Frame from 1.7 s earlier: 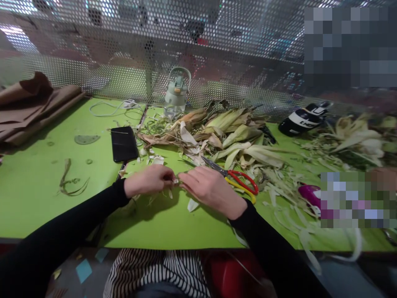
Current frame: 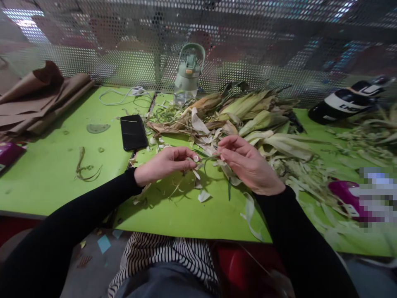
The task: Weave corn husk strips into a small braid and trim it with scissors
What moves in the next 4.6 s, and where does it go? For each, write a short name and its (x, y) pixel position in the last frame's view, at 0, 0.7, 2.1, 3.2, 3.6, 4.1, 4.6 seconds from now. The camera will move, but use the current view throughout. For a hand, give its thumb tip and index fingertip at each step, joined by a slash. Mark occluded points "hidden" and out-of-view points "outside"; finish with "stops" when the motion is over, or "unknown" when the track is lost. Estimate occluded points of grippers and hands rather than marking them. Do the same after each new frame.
small corn husk braid: (200, 162) (197, 163) (195, 159) (192, 161) (197, 163) (198, 163) (202, 171)
left hand: (199, 165)/(198, 163) (196, 166)/(199, 152) (199, 157)/(194, 155) (195, 154)/(196, 153) (195, 157)/(200, 153) (200, 159)/(201, 158) (202, 170)/(202, 166)
right hand: (218, 149)/(219, 146) (199, 167)/(201, 153) (213, 152)/(214, 165) (196, 165)/(201, 157) (198, 160)/(201, 156) (198, 164)/(205, 159) (205, 177)/(199, 179)

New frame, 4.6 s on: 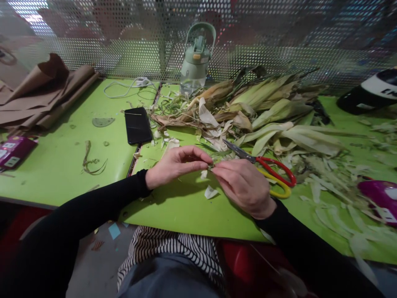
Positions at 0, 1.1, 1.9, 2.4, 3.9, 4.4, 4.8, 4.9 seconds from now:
small corn husk braid: (210, 167) (205, 158) (205, 157) (211, 168) (208, 172) (209, 172) (207, 170) (205, 170)
left hand: (210, 166)/(210, 162) (210, 160)/(200, 163) (202, 156)/(198, 148) (211, 167)/(207, 168) (208, 171)/(205, 172) (207, 171)/(203, 170) (204, 168)/(202, 168) (203, 167)/(201, 167)
right hand: (213, 173)/(207, 175) (205, 165)/(209, 158) (212, 161)/(214, 160) (212, 162)/(213, 162) (207, 162)/(208, 165) (206, 164)/(208, 166) (208, 166)/(205, 165) (207, 168)/(204, 163)

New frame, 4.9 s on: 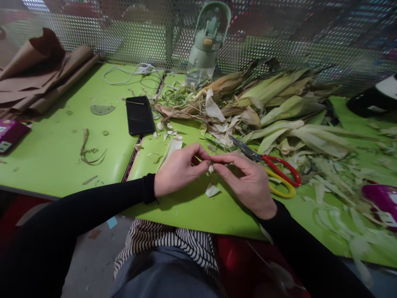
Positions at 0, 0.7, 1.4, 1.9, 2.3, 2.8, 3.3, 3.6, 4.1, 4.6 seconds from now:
small corn husk braid: (211, 166) (214, 168) (212, 169) (213, 169) (213, 170) (213, 169) (214, 172) (216, 169) (215, 180) (212, 184)
left hand: (209, 163)/(206, 162) (211, 164)/(209, 166) (210, 165)/(209, 167) (214, 165)/(208, 164) (214, 168)/(210, 169) (212, 164)/(207, 166) (205, 162)/(203, 164) (213, 164)/(208, 166) (209, 170)/(207, 172) (211, 172)/(209, 174)
right hand: (214, 163)/(210, 159) (216, 163)/(220, 159) (213, 167)/(214, 164) (216, 164)/(216, 169) (214, 162)/(216, 166) (217, 166)/(210, 169) (225, 190)/(225, 194) (228, 167)/(225, 177) (224, 168)/(227, 180) (221, 171)/(223, 182)

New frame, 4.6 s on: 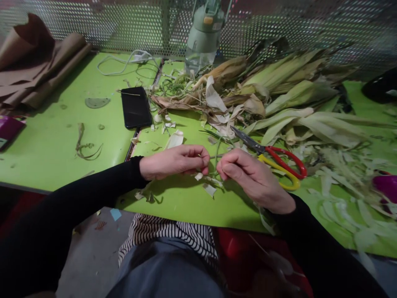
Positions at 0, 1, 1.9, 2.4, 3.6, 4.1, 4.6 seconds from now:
small corn husk braid: (211, 177) (218, 163) (214, 161) (212, 165) (211, 158) stops
left hand: (210, 165)/(208, 167) (210, 162)/(208, 159) (212, 158)/(209, 157) (214, 163)/(210, 160) (213, 154)/(206, 143) (213, 153)/(206, 139) (210, 156)/(208, 142)
right hand: (220, 164)/(222, 175) (230, 147)/(229, 151) (214, 160)/(216, 159) (214, 160)/(214, 161) (211, 160)/(215, 159) (211, 156)/(214, 159) (213, 156)/(214, 158)

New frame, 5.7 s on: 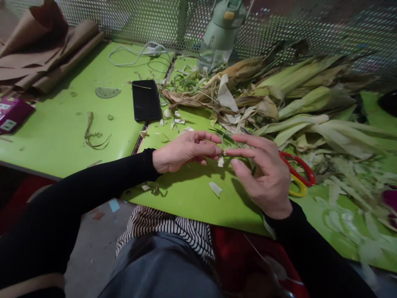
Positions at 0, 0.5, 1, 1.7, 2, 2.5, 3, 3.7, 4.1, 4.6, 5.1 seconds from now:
small corn husk braid: (223, 155) (225, 158) (229, 152) (233, 173) (235, 171) (231, 172) (222, 175) (216, 167) (224, 165) (224, 160) (218, 153)
red and yellow scissors: (284, 162) (284, 162) (284, 162) (284, 162) (284, 162) (284, 162) (284, 162) (284, 162) (284, 162) (284, 162) (276, 158)
left hand: (222, 151)/(220, 143) (228, 154)/(223, 144) (221, 149)/(233, 141) (218, 157)/(229, 150) (220, 157)/(236, 150) (225, 158)/(242, 149) (237, 157)/(220, 158) (223, 135)/(214, 142) (222, 127)/(219, 137) (230, 165)/(224, 150) (225, 145)/(215, 146)
right hand: (231, 158)/(227, 154) (225, 156)/(227, 162) (229, 153)/(222, 152) (225, 161)/(223, 157) (230, 156)/(225, 156) (228, 160)/(228, 162) (225, 162)/(224, 166) (225, 166)/(226, 173) (234, 159)/(235, 162) (238, 148)/(234, 148) (278, 172)/(278, 164)

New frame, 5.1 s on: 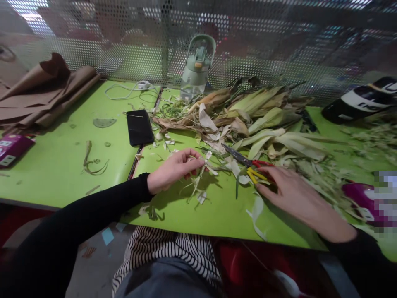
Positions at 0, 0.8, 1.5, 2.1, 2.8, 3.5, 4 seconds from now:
small corn husk braid: (203, 167) (200, 161) (203, 160) (205, 163) (204, 163) (198, 149) (197, 151)
red and yellow scissors: (252, 166) (250, 170) (247, 174) (247, 183) (248, 188) (244, 180) (250, 174)
left hand: (207, 160)/(200, 162) (204, 151)/(198, 155) (205, 158)/(202, 158) (207, 164)/(205, 164) (209, 166)/(205, 165) (201, 149)/(198, 146) (201, 149)/(199, 145)

